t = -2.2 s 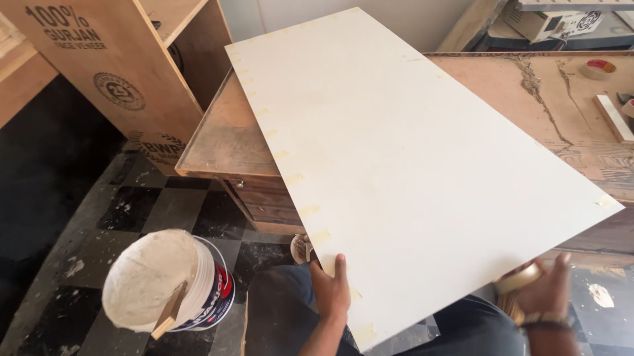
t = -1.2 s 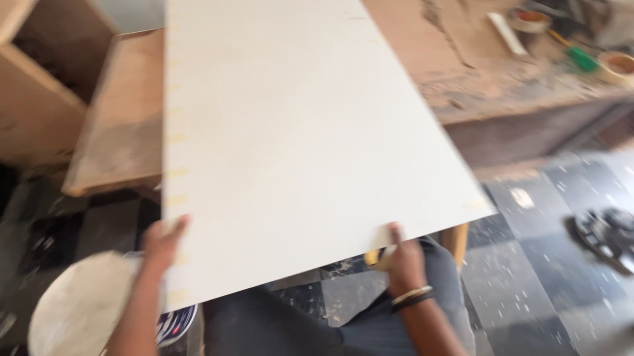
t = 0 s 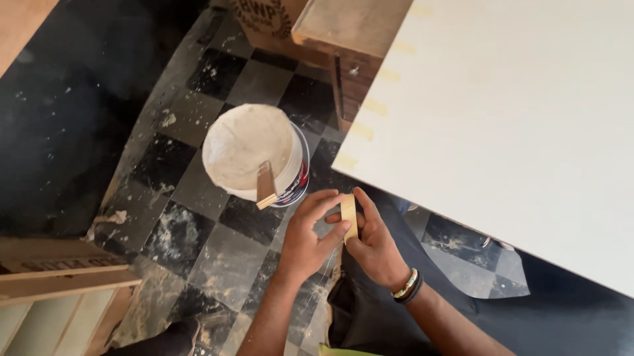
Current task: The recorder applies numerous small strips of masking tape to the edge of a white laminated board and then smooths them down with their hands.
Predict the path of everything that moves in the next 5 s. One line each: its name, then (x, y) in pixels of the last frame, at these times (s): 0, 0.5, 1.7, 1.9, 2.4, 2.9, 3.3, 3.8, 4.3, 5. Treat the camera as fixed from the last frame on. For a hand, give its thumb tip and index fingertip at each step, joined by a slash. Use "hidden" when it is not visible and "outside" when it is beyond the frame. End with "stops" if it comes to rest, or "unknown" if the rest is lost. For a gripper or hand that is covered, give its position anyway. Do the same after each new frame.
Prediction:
masking tape roll: (348, 217) (339, 204) (328, 204) (338, 205) (368, 217) (354, 206) (342, 211) (339, 203) (351, 226) (370, 218)
left hand: (349, 224)/(341, 195) (341, 183)/(334, 183) (345, 165)/(357, 146) (351, 157)/(363, 141) (376, 211)/(367, 205) (384, 146)/(369, 132) (364, 198)/(379, 154) (360, 168)/(377, 147) (356, 166)/(378, 144) (409, 165)/(401, 161)
right hand: (350, 237)/(356, 187) (339, 227)/(348, 175) (339, 188)/(333, 190) (350, 184)/(345, 191) (368, 228)/(371, 194) (372, 191)/(356, 190) (354, 198)/(345, 196) (359, 183)/(354, 188) (364, 212)/(357, 207) (378, 196)/(368, 202)

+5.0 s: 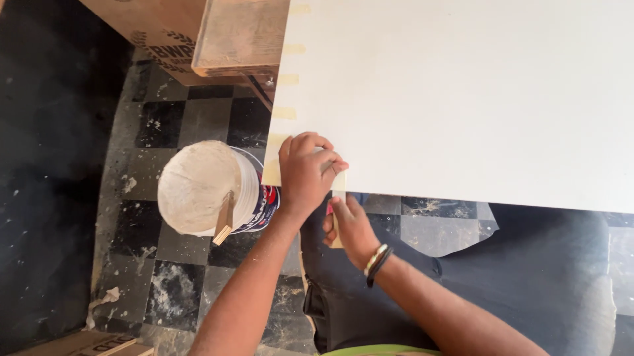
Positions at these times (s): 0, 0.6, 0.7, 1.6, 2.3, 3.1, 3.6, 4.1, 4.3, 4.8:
masking tape roll: (336, 223) (335, 241) (335, 242) (385, 254) (393, 237) (368, 228) (448, 243) (456, 243) (434, 239) (422, 235)
left hand: (346, 164)/(338, 164) (349, 216)/(349, 163) (348, 219)/(348, 163) (372, 209)/(374, 166) (412, 184)/(392, 174) (385, 190)/(393, 167) (466, 247)/(455, 229) (484, 195)/(471, 189) (471, 218)/(469, 195) (450, 202)/(467, 179)
right hand: (336, 200)/(330, 208) (344, 214)/(335, 216) (344, 219)/(335, 213) (387, 256)/(385, 218) (399, 227)/(390, 205) (382, 202)/(382, 214) (444, 255)/(446, 205) (463, 231)/(446, 214) (438, 224)/(430, 217) (437, 210)/(429, 224)

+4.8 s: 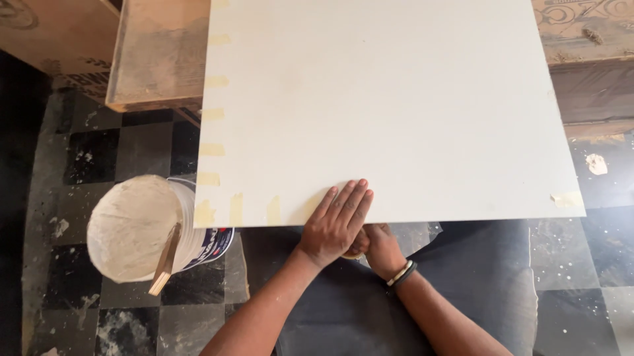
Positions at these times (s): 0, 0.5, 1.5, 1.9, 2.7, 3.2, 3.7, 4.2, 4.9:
white laminated board: (381, 99) (381, 99) (381, 99) (381, 99) (381, 99) (381, 99) (381, 99) (381, 99) (355, 108)
masking tape roll: (354, 247) (409, 285) (404, 246) (400, 221) (459, 276) (462, 260) (461, 247) (434, 265) (419, 274)
left hand: (361, 212)/(369, 189) (414, 268)/(398, 231) (424, 244)/(420, 209) (403, 205)/(410, 182) (474, 264)/(465, 257) (493, 210)/(468, 197) (480, 219)/(494, 189) (465, 212)/(478, 190) (388, 210)/(406, 194)
right hand: (365, 222)/(359, 235) (403, 275)/(392, 247) (410, 227)/(399, 226) (402, 201)/(392, 201) (461, 282)/(464, 228) (478, 246)/(462, 239) (470, 223)/(457, 226) (449, 233)/(443, 244) (422, 258)/(410, 242)

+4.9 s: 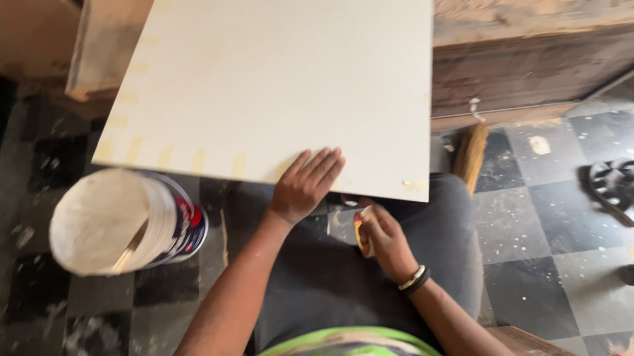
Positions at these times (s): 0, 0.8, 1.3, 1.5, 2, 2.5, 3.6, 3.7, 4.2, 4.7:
white laminated board: (287, 84) (263, 87) (263, 87) (263, 87) (263, 87) (263, 87) (263, 87) (263, 87) (277, 50) (284, 60)
masking tape roll: (365, 232) (344, 227) (348, 225) (344, 223) (347, 228) (378, 241) (385, 244) (382, 252) (412, 261) (444, 214)
left hand: (329, 175)/(342, 157) (359, 169)/(352, 167) (360, 199)/(356, 170) (356, 198)/(356, 164) (351, 184)/(360, 168) (392, 225)/(382, 222) (397, 216)/(410, 176) (396, 218)/(406, 185) (397, 219)/(409, 199) (335, 254)/(349, 239)
right hand: (364, 216)/(355, 206) (343, 207)/(341, 210) (353, 206)/(349, 201) (352, 206)/(344, 207) (363, 202)/(349, 202) (376, 244)/(395, 205) (392, 221)/(384, 229) (392, 227)/(385, 235) (438, 241)/(423, 239) (462, 191)/(453, 184)

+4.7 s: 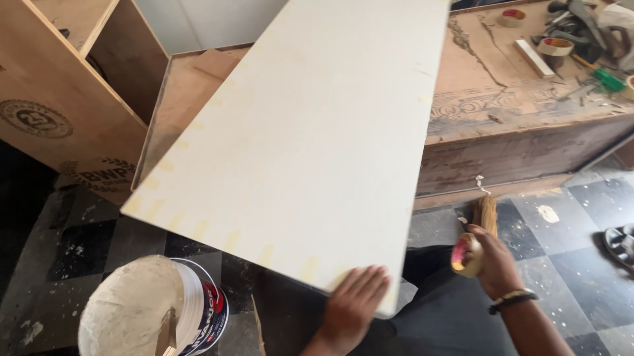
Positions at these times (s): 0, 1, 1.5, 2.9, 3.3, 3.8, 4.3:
white laminated board: (322, 129) (301, 125) (298, 138) (348, 136) (343, 116) (318, 115) (172, 161)
masking tape roll: (467, 255) (371, 208) (318, 250) (387, 237) (454, 202) (469, 202) (296, 254)
left hand: (375, 292)/(386, 277) (292, 306)/(291, 308) (155, 336)/(170, 318) (123, 289)/(147, 295) (140, 251)/(170, 265) (170, 249)/(159, 255) (215, 258)/(216, 250)
right hand: (480, 231)/(469, 226) (365, 175)/(362, 184) (307, 221)/(309, 228) (391, 210)/(385, 220) (470, 175)/(464, 176) (479, 174)/(472, 175) (295, 262)/(298, 224)

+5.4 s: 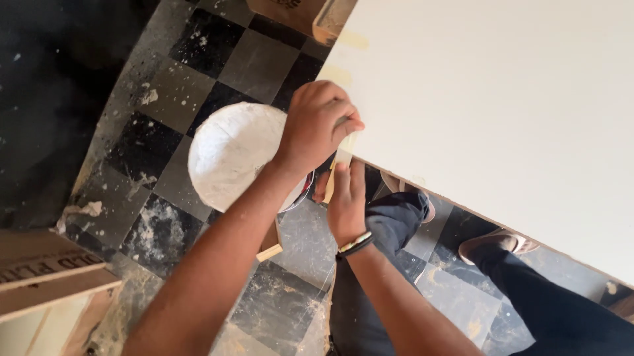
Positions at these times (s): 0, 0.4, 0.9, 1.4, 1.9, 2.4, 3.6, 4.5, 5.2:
masking tape roll: (332, 181) (343, 184) (336, 172) (378, 206) (362, 203) (356, 176) (381, 220) (372, 196) (362, 201)
left hand: (364, 127)/(353, 122) (354, 170)/(365, 127) (346, 137)/(356, 110) (383, 189)/(375, 158) (393, 153)/(389, 152) (383, 120)/(374, 97) (391, 207)/(391, 165) (406, 170)/(417, 133) (397, 173)/(408, 146)
right hand: (342, 162)/(333, 154) (345, 170)/(336, 166) (351, 151)/(341, 164) (361, 216)/(383, 167) (362, 176)/(354, 177) (365, 168)/(354, 166) (373, 236)/(400, 190) (382, 185)/(372, 180) (380, 177)/(369, 187)

